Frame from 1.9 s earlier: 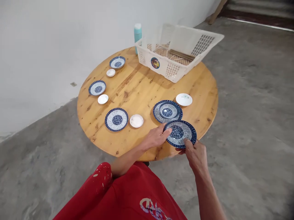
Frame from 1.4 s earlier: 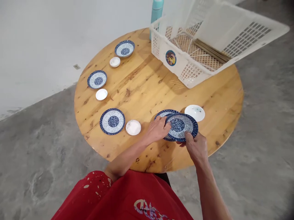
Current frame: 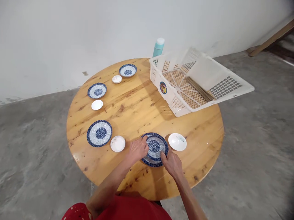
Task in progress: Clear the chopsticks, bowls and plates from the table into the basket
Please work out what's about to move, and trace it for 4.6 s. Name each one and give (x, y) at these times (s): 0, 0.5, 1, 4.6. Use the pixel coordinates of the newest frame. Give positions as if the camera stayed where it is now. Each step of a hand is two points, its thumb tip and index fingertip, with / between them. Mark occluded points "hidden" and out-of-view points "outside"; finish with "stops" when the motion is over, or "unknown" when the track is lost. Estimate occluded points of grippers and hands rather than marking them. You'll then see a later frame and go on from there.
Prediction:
stack of blue patterned bowls: (155, 147) (155, 147) (158, 162) (174, 73)
left hand: (146, 144)/(146, 138) (151, 143)/(147, 137) (150, 156)/(152, 145) (173, 72)/(168, 76)
right hand: (163, 151)/(166, 147) (157, 148)/(157, 146) (160, 165)/(159, 159) (180, 73)/(177, 74)

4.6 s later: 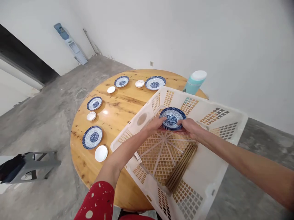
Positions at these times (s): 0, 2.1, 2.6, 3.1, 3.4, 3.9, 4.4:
left hand: (167, 116)/(167, 115) (117, 144)/(123, 140) (83, 171)/(90, 167) (87, 214)/(93, 212) outside (81, 217)/(90, 211) (41, 213)/(52, 208)

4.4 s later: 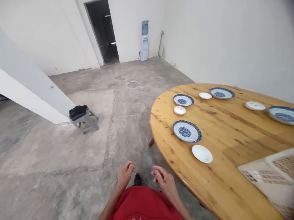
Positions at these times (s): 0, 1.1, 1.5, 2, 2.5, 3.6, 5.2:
blue patterned plate: (283, 116) (283, 116) (283, 116) (283, 116) (283, 116) (283, 116) outside
left hand: (133, 164)/(135, 166) (134, 108)/(133, 112) (137, 96)/(138, 99) (147, 84)/(148, 87) (158, 74)/(158, 78) (201, 66)/(199, 69) outside
right hand: (155, 169)/(152, 168) (146, 103)/(144, 106) (147, 94)/(146, 99) (151, 84)/(150, 90) (168, 72)/(166, 77) (199, 66)/(196, 71) (279, 105)/(279, 110)

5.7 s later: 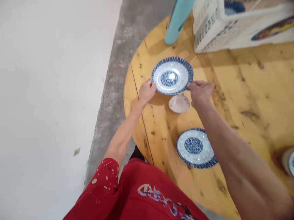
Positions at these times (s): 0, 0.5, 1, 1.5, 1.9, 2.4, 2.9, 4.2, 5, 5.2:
blue patterned plate: (172, 76) (222, 142) (221, 166) (214, 159) (215, 158) (237, 171) outside outside hidden outside
right hand: (187, 85)/(185, 86) (236, 156)/(226, 153) (221, 172)/(214, 169) (214, 164)/(211, 167) (211, 163)/(211, 167) (212, 161)/(204, 163) (224, 201)/(214, 200) outside outside outside

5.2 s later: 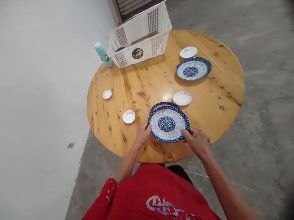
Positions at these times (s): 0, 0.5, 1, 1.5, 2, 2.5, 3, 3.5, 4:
blue patterned plate: (168, 124) (168, 116) (166, 116) (166, 116) (166, 121) (224, 118) outside (261, 60) (206, 62)
left hand: (150, 125)/(147, 130) (152, 119)/(152, 124) (152, 119)/(151, 122) (152, 119)/(149, 122) (151, 123)/(151, 126) (199, 122)/(198, 128) (260, 106)/(260, 111) (233, 75)/(233, 80) (194, 74)/(193, 78)
right hand: (181, 130)/(183, 136) (180, 119)/(187, 125) (179, 118)/(184, 122) (178, 115)/(183, 120) (179, 121)/(185, 128) (257, 114)/(265, 122) outside (291, 50)/outside (221, 54)/(227, 58)

